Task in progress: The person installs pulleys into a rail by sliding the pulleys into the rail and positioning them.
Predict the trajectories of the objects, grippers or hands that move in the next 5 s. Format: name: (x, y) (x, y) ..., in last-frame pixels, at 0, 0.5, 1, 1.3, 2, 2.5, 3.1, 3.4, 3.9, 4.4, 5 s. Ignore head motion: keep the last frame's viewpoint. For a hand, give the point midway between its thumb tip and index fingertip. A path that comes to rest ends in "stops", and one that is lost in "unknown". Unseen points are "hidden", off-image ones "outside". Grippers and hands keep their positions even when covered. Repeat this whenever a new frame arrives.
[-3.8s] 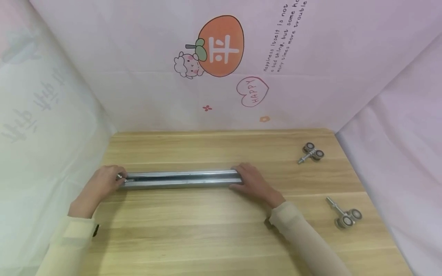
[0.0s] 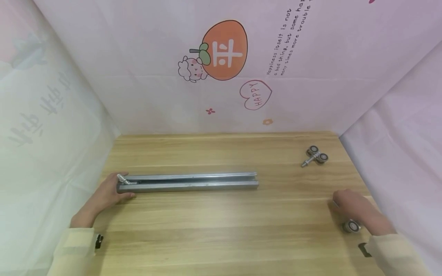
metal four-wheel pulley with bolt: (351, 223) (347, 217) (339, 208) (340, 209) (338, 210) (338, 210) (337, 210) (333, 207) (319, 198) (300, 187) (282, 182)
right hand: (339, 206) (341, 201) (340, 191) (347, 200) (347, 207) (346, 211) (347, 210) (342, 209) (328, 199) (309, 186) (294, 180)

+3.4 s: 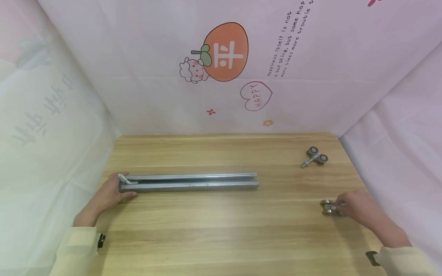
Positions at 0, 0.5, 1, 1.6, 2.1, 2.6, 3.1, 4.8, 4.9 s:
metal four-wheel pulley with bolt: (333, 207) (318, 198) (300, 187) (282, 182) (270, 181) (264, 181) (262, 180) hidden (255, 179)
right hand: (342, 210) (328, 199) (309, 186) (294, 180) (283, 180) (276, 178) (272, 177) unknown

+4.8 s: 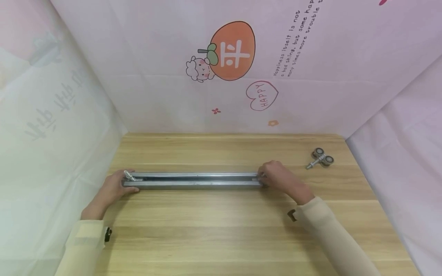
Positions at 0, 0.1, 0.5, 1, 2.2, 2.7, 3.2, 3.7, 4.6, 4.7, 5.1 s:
metal four-wheel pulley with bolt: hidden (259, 179) (255, 179) (250, 179) (234, 179) (228, 179) (221, 179) (217, 179) (207, 179) (205, 179) (201, 179)

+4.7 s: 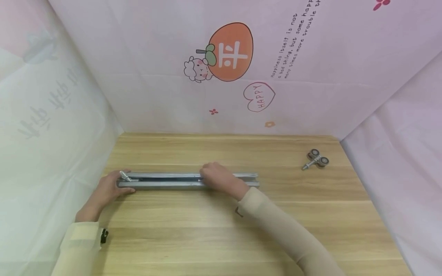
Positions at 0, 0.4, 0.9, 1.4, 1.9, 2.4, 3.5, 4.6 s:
metal four-wheel pulley with bolt: (202, 179) (198, 180) (193, 180) (189, 179) (186, 179) (185, 179) (189, 179) (189, 179)
right hand: (208, 178) (204, 178) (200, 178) (195, 178) (191, 177) (188, 178) (240, 161) (309, 164)

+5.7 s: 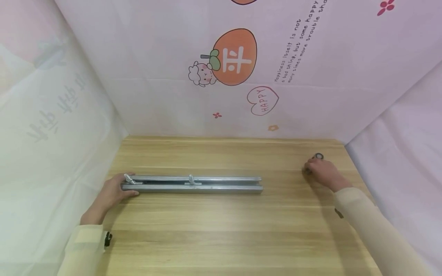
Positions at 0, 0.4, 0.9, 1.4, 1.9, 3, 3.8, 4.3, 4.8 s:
metal four-wheel pulley with bolt: (318, 159) (319, 159) (320, 158) (321, 160) (325, 161) (325, 162) (325, 165) (316, 168) (299, 173)
right hand: (314, 170) (313, 169) (317, 166) (325, 161) (334, 155) (334, 158) (334, 160) (325, 164) (310, 170)

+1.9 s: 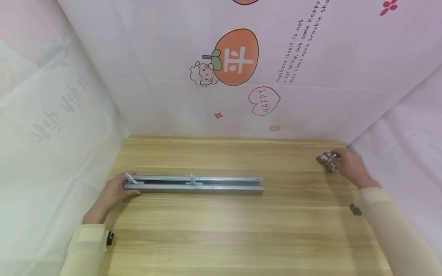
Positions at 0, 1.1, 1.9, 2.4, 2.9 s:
metal four-wheel pulley with bolt: (327, 162) (327, 163) (326, 166) (318, 169) (300, 173)
right hand: (336, 156) (336, 159) (335, 160) (327, 165) (311, 171)

